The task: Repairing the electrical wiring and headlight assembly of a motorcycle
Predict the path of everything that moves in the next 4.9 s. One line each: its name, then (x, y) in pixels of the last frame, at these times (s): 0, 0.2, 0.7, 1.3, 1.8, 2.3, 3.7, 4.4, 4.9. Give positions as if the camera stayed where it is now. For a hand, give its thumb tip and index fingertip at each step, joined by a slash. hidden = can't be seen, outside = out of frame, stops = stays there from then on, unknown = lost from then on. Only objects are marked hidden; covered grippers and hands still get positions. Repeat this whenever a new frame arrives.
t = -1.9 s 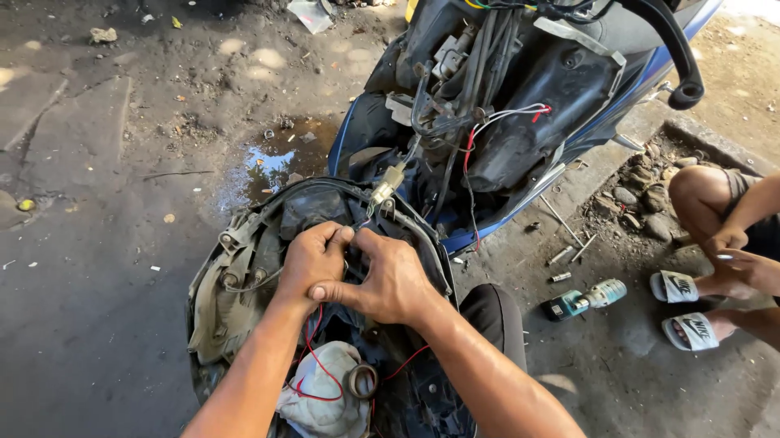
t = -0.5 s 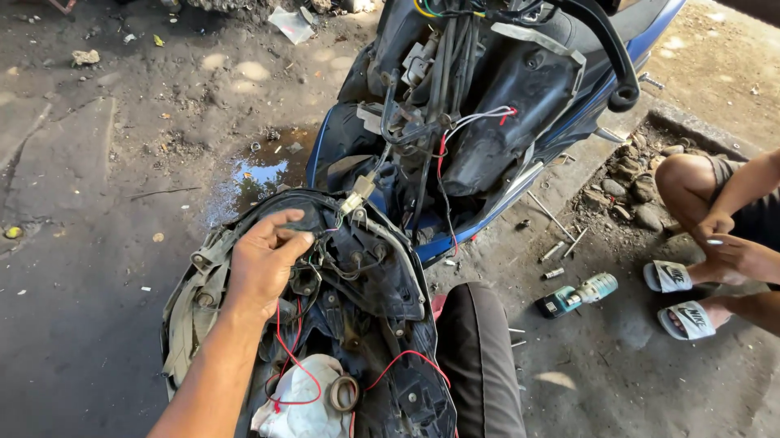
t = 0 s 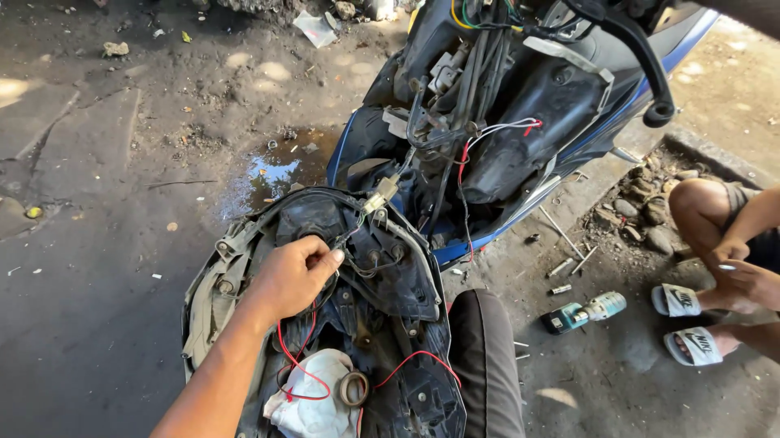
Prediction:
cream plastic wire connector: (373, 204) (373, 204) (373, 204) (376, 194) (386, 201) (391, 199) (392, 204) (386, 201) (386, 201)
long red wire: (296, 363) (295, 354) (402, 349) (412, 256) (362, 243) (375, 241) (397, 253) (420, 278) (420, 278)
left hand: (333, 254)/(332, 267) (330, 270)/(321, 293) (453, 235)/(452, 237) (384, 200)/(378, 210) (389, 211)/(394, 202) (394, 210)/(402, 196) (401, 212)/(401, 197) (367, 207)/(369, 193) (308, 319)/(307, 299)

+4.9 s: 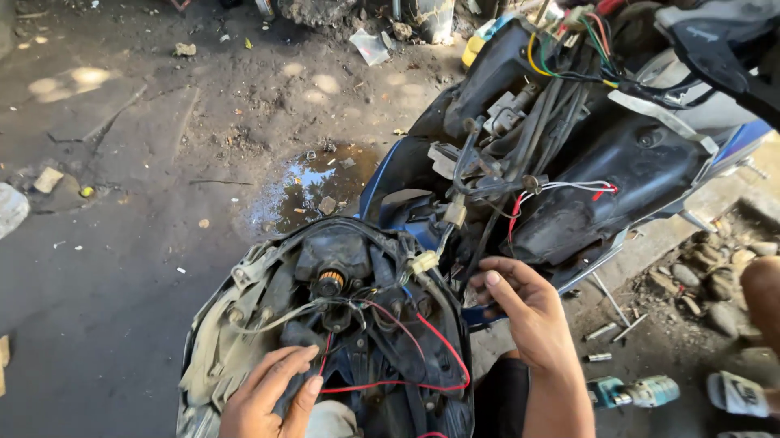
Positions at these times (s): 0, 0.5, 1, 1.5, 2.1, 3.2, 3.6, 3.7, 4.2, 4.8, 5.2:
cream plastic wire connector: (423, 262) (423, 262) (423, 262) (423, 262) (423, 262) (416, 240) (417, 241) (417, 242) (420, 241) (419, 240) (431, 252)
long red wire: (461, 383) (461, 383) (412, 336) (359, 302) (378, 312) (454, 330) (450, 334) (451, 333) (468, 331) (462, 332) (477, 336)
left hand: (316, 373)/(318, 346) (364, 340)/(375, 321) (402, 287)/(409, 278) (360, 244)/(366, 243) (374, 253)/(376, 226) (409, 266)/(411, 259) (412, 262)/(417, 262) (411, 263)/(415, 265) (419, 260)/(426, 258) (429, 258)/(435, 255) (432, 263)/(435, 266)
right hand: (489, 275)/(479, 264) (456, 293)/(447, 289) (478, 255)/(479, 257) (462, 258)/(459, 259) (460, 256)/(456, 256) (432, 261)/(429, 256) (423, 263)/(425, 257) (423, 262)/(424, 260) (431, 275)/(436, 282) (446, 251)/(441, 273) (459, 258)/(447, 271)

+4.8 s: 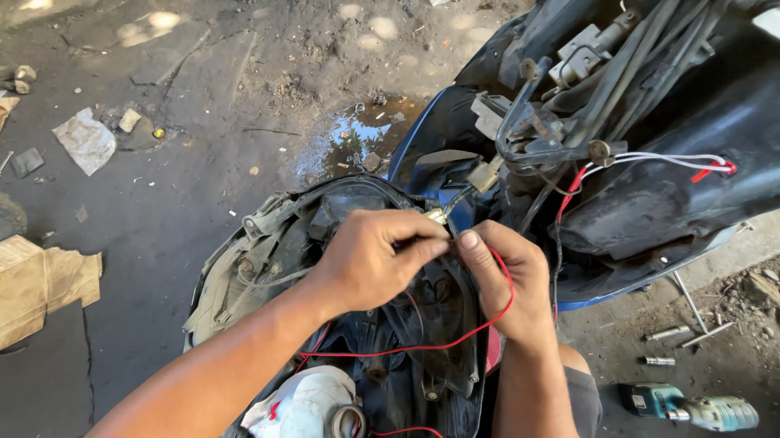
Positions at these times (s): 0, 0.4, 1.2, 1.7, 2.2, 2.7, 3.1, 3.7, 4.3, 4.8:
cream plastic wire connector: (435, 218) (452, 232) (444, 233) (444, 233) (444, 233) (444, 233) (445, 233) (451, 236) (463, 235) (458, 234)
long red wire: (469, 335) (482, 347) (475, 346) (473, 359) (392, 323) (398, 329) (395, 337) (403, 341) (469, 365) (451, 329)
left hand: (444, 241)/(451, 238) (451, 245)/(453, 250) (434, 265)/(433, 255) (415, 282)/(413, 283) (385, 275)/(383, 261) (383, 262)/(390, 253) (403, 267)/(405, 259) (421, 257)/(425, 257) (440, 266)/(444, 251) (445, 254)/(459, 252)
right hand: (465, 235)/(457, 261) (474, 249)/(460, 261) (467, 255)/(453, 264) (488, 263)/(477, 275) (412, 344)/(407, 331) (396, 363)/(401, 342) (433, 263)/(452, 213) (450, 245)/(461, 220) (456, 275)/(462, 248) (470, 237)/(472, 266)

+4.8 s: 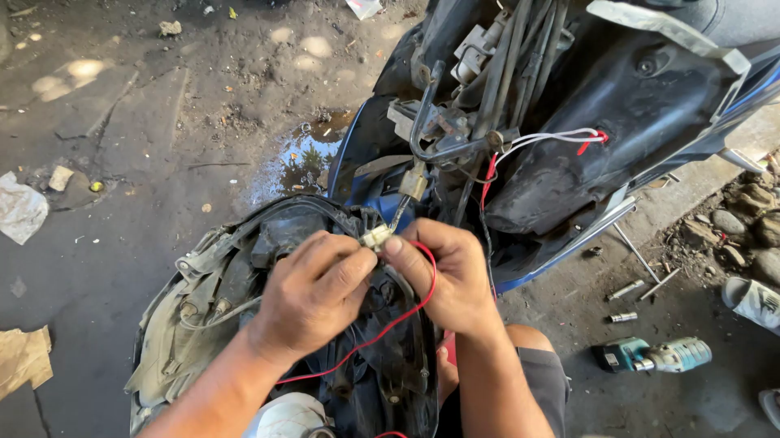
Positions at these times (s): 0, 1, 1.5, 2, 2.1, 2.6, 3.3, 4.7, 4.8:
cream plastic wire connector: (377, 237) (368, 232) (366, 230) (367, 225) (370, 226) (369, 228) (374, 229) (378, 229) (384, 231)
long red wire: (384, 331) (352, 318) (351, 317) (347, 316) (344, 322) (361, 313) (375, 311) (367, 304) (370, 307)
left hand: (369, 258)/(378, 255) (365, 217)/(370, 208) (349, 202)/(337, 205) (353, 227)/(356, 231) (353, 228)/(361, 235) (356, 233)/(360, 229) (351, 238)/(357, 239) (338, 192)/(319, 200) (336, 211)/(330, 213)
right hand: (387, 237)/(397, 265) (387, 202)/(394, 221) (386, 199)/(390, 217) (372, 218)/(376, 204) (361, 229)/(364, 202) (383, 235)/(388, 255) (394, 200)/(386, 229) (409, 201)/(405, 226) (420, 192)/(411, 219)

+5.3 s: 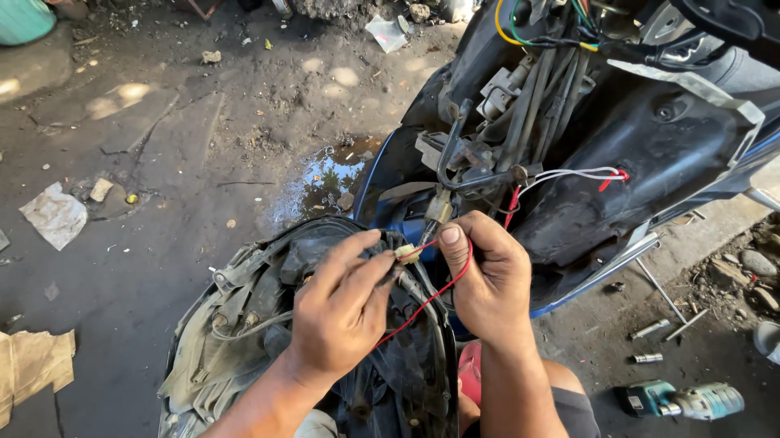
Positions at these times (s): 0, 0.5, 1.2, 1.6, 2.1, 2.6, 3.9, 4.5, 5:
long red wire: (414, 315) (402, 321) (416, 312) (434, 304) (434, 304) (426, 326) (462, 312) (484, 411) (331, 406)
left hand: (373, 273)/(387, 258) (367, 223)/(351, 228) (387, 271)/(385, 264) (402, 288)/(402, 268) (400, 278)/(396, 271) (380, 246)/(384, 242) (357, 278)/(353, 272) (383, 300)/(382, 286) (374, 285)/(379, 273)
right hand: (444, 227)/(437, 246) (454, 227)/(445, 246) (462, 220)/(453, 240) (460, 221)/(454, 250) (463, 221)/(453, 246) (458, 238)/(445, 256) (543, 198)/(525, 214) (449, 385)/(404, 321) (406, 408)/(369, 358)

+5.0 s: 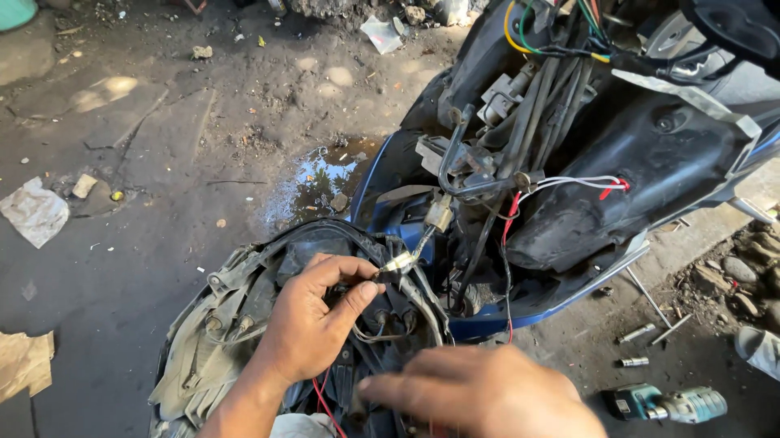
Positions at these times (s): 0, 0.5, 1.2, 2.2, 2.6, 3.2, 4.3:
long red wire: (329, 411) (422, 384) (418, 388) (349, 434) outside outside (465, 410)
left hand: (373, 288)/(377, 275) (369, 280)/(378, 272) (349, 329)/(347, 298) (279, 407)/(286, 401) outside/(292, 437) (320, 427)/(304, 426) (394, 295)/(400, 305)
right hand: (405, 413)/(369, 363) (396, 268)/(396, 270) (371, 318)/(358, 296) (382, 431)/(344, 381) (403, 435)/(352, 384) (443, 357)/(404, 328) (410, 283)/(409, 292)

